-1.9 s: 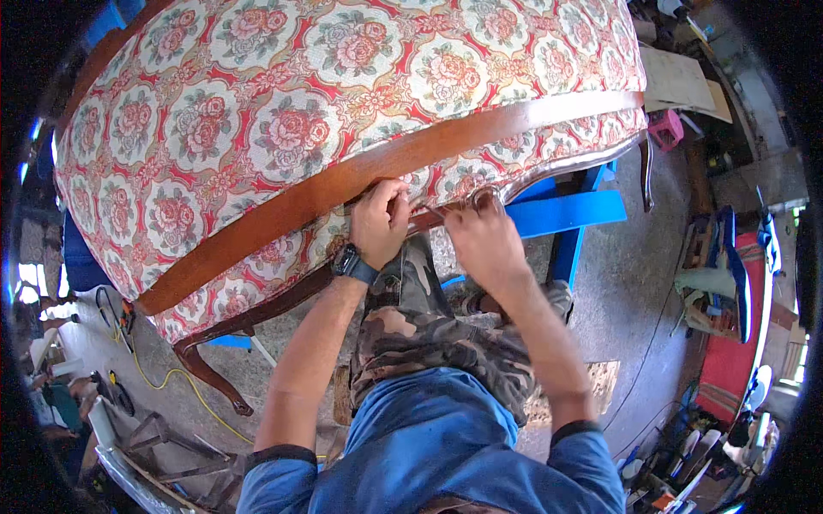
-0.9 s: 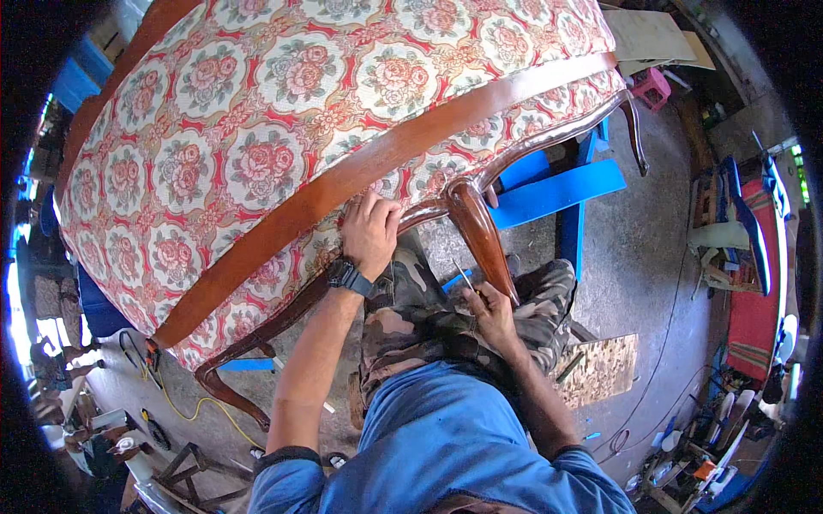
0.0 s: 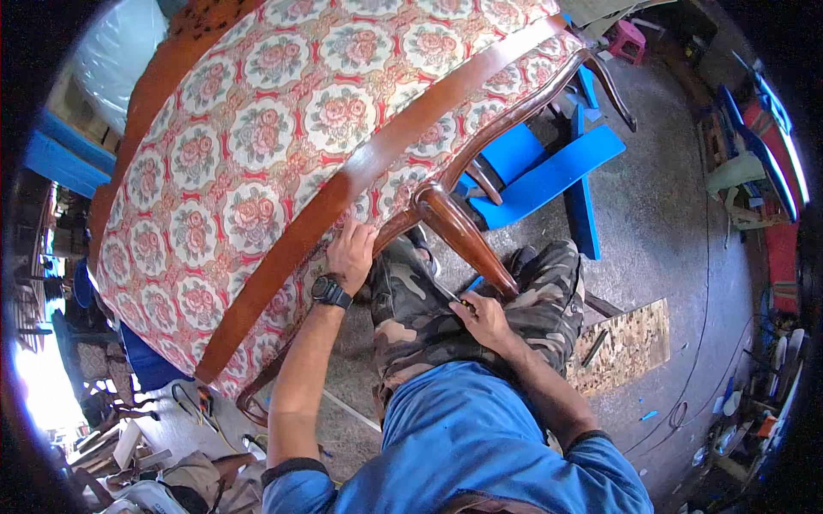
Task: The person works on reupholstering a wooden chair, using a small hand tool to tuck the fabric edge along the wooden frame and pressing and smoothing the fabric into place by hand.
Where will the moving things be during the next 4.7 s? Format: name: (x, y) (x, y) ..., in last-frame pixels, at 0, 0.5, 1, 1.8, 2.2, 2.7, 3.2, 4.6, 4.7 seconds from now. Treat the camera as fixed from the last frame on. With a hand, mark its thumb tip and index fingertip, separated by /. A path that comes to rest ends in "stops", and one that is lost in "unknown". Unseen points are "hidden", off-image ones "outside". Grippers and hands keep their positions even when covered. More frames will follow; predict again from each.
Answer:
left hand: (374, 234)/(370, 232) (353, 221)/(349, 221) (367, 230)/(365, 227) (386, 269)/(384, 270) (343, 259)/(340, 259) (356, 250)/(353, 243) (359, 248)/(356, 241) (360, 255)/(359, 243) (361, 257)/(359, 243)
right hand: (453, 305)/(460, 300) (456, 305)/(464, 301) (452, 305)/(459, 300) (453, 314)/(458, 309) (603, 353)/(601, 349) (445, 292)/(441, 272) (415, 269)/(414, 252) (388, 220)/(378, 212) (389, 219)/(376, 213)

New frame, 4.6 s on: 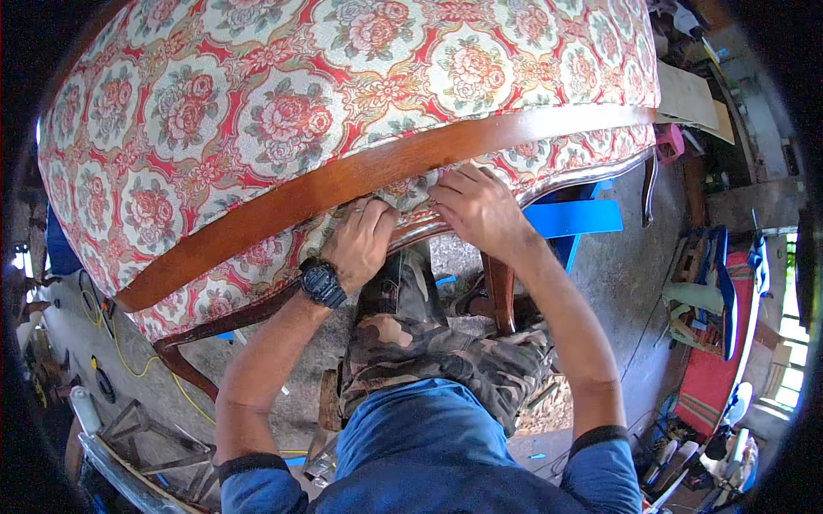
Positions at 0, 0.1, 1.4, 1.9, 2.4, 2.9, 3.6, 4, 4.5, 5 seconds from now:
curved upholstery needle: hidden hidden hidden hidden (456, 272) (430, 245) (465, 231) (460, 221) (485, 205) (486, 230)
left hand: (385, 228)/(391, 214) (385, 231)/(391, 215) (407, 227)/(407, 218) (421, 221)/(427, 207) (420, 217)/(426, 203) (418, 217)/(424, 203) (447, 240)/(457, 227) (449, 233)/(449, 225) (447, 228)/(462, 213) (446, 245)/(453, 242)
right hand: (442, 208)/(437, 195) (441, 206)/(432, 193) (439, 224)/(440, 215) (476, 270)/(476, 261) (452, 273)/(445, 270) (445, 238)/(426, 238) (466, 240)/(469, 231) (457, 235)/(458, 224) (492, 215)/(486, 220) (477, 236)/(475, 246)

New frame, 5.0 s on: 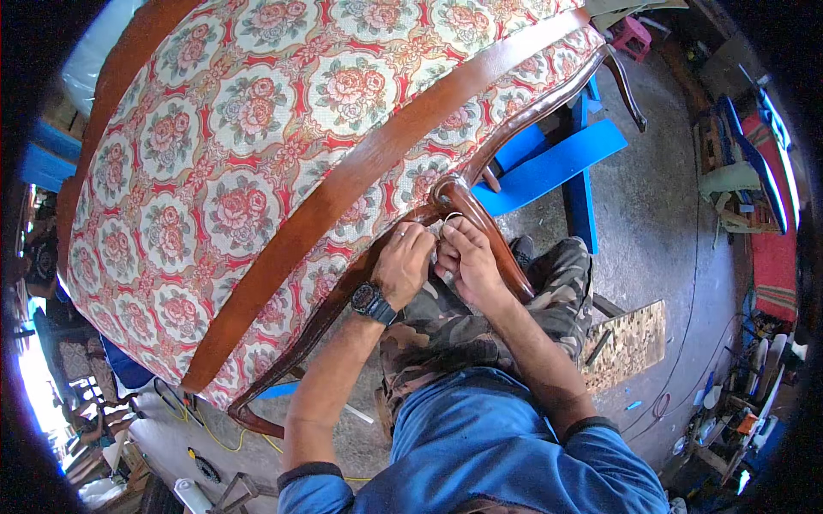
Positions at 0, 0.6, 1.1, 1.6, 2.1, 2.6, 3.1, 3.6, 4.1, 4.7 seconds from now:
curved upholstery needle: (453, 215) (438, 204) (428, 203) (428, 198) (427, 200) (421, 208) (421, 210) (417, 210) (417, 204) (410, 246)
left hand: (425, 243)/(429, 238) (426, 241)/(428, 233) (398, 217)/(395, 205) (398, 215)/(400, 206) (397, 213)/(399, 203) (399, 214)/(398, 205) (399, 213)/(400, 205) (389, 220)/(396, 204) (394, 222)/(398, 211) (406, 220)/(399, 219)
right hand: (446, 224)/(448, 233) (448, 207)/(442, 212) (433, 206)/(441, 208) (432, 203)/(439, 205) (432, 205)/(438, 205) (427, 212)/(430, 215) (426, 207)/(424, 218) (429, 216)/(433, 207) (431, 207)/(434, 200) (414, 254)/(414, 240)

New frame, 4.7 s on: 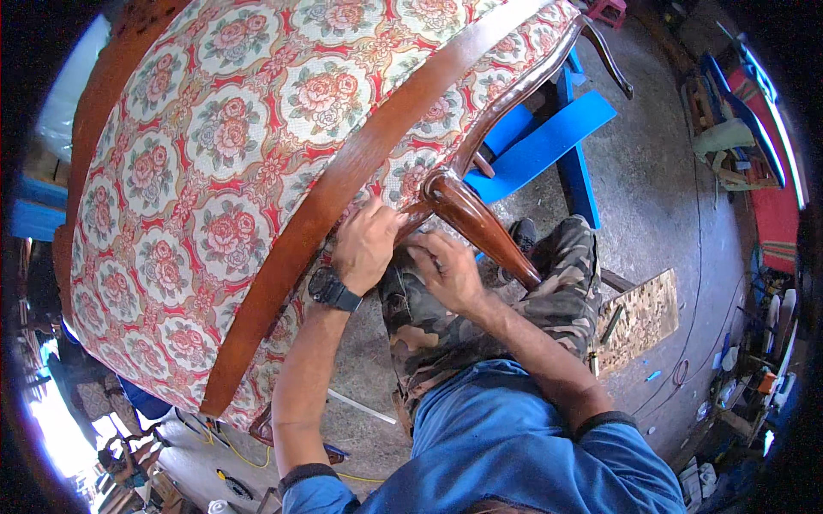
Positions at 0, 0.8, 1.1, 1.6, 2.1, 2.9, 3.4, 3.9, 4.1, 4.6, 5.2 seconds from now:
curved upholstery needle: (408, 247) (414, 211) (413, 213) (417, 220) (410, 224) (415, 209) (413, 205) (409, 210) (408, 210) (405, 207) (382, 230)
left hand: (400, 221)/(393, 220) (401, 234)/(402, 214) (407, 229)/(403, 227) (403, 244)/(402, 240) (401, 239)/(398, 231) (386, 234)/(381, 210) (386, 232)/(379, 209) (385, 228)/(373, 204) (388, 229)/(372, 202) (386, 230)/(375, 200) (381, 234)/(375, 242)
right hand: (414, 254)/(412, 240) (423, 212)/(411, 221) (421, 210)/(412, 222) (430, 219)/(421, 230) (420, 226)/(412, 222) (425, 212)/(429, 218) (420, 207)/(427, 208) (416, 212)/(419, 219) (414, 207)/(417, 216) (417, 211)/(421, 203) (387, 251)/(386, 228)

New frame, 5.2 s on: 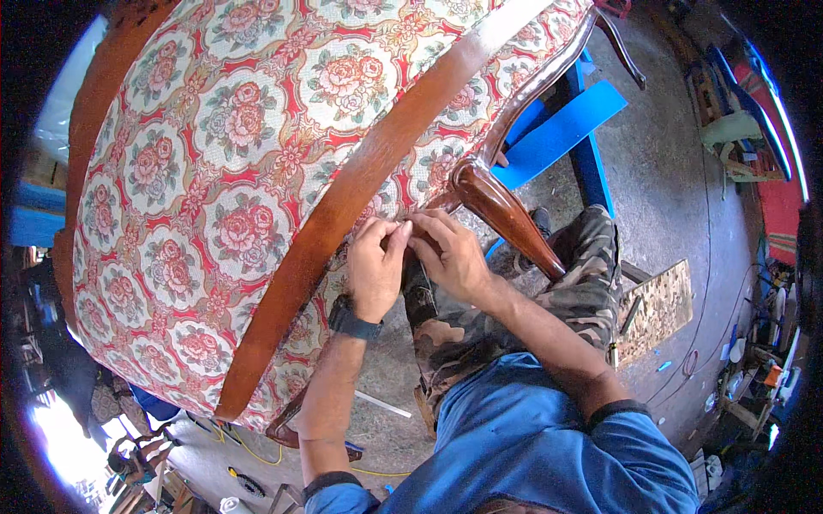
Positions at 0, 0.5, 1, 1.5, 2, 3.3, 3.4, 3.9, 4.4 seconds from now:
curved upholstery needle: (408, 221) (441, 203) (437, 213) (431, 221) (443, 234) (423, 224) stops
left hand: (407, 225)/(399, 234) (425, 228)/(428, 208) (427, 239)/(423, 237) (418, 244)/(421, 231) (407, 232)/(410, 203) (410, 229)/(404, 194) stops
right hand: (413, 242)/(412, 219) (457, 196)/(450, 209) (450, 205)/(448, 220) (446, 217)/(439, 221) (460, 230)/(455, 240) (444, 253)/(428, 228) (444, 253)/(428, 228) (445, 247)/(431, 226) (443, 246)/(431, 226)

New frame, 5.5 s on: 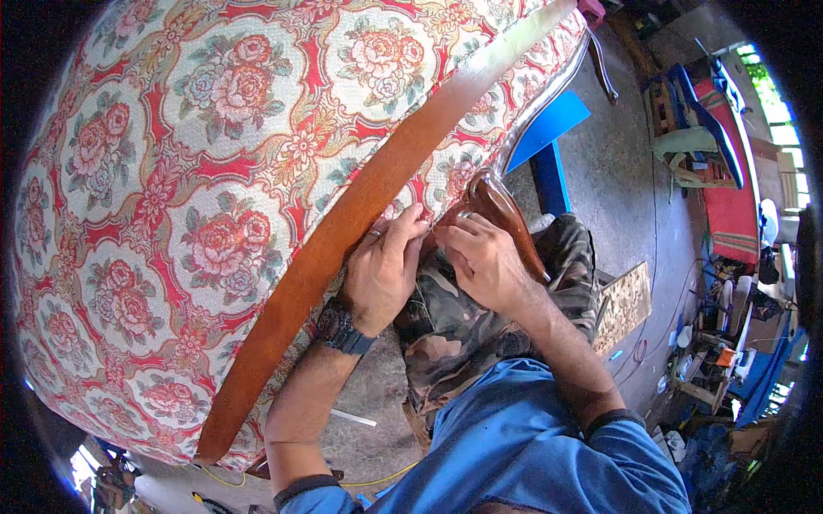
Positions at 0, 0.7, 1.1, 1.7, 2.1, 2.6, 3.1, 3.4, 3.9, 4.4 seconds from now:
curved upholstery needle: (432, 229) (428, 229) (427, 226) (438, 208) (437, 210) (451, 205) (451, 182) (453, 179) hidden hidden
left hand: (416, 239)/(419, 205) (410, 241)/(416, 203) (415, 241)/(417, 204) (413, 241)/(418, 202) (413, 241)/(416, 202) (413, 239)/(417, 203) (411, 241)/(415, 204) (413, 241)/(417, 204) (422, 245)/(425, 216) (423, 243)/(423, 223)
right hand: (452, 254)/(446, 241) (443, 256)/(440, 241) (433, 244)/(437, 229) (446, 216)/(450, 209) (444, 216)/(451, 211) (456, 204)/(462, 202) (460, 181)/(455, 180) (460, 184)/(456, 165) (453, 234)/(447, 219) (461, 231)/(457, 219)

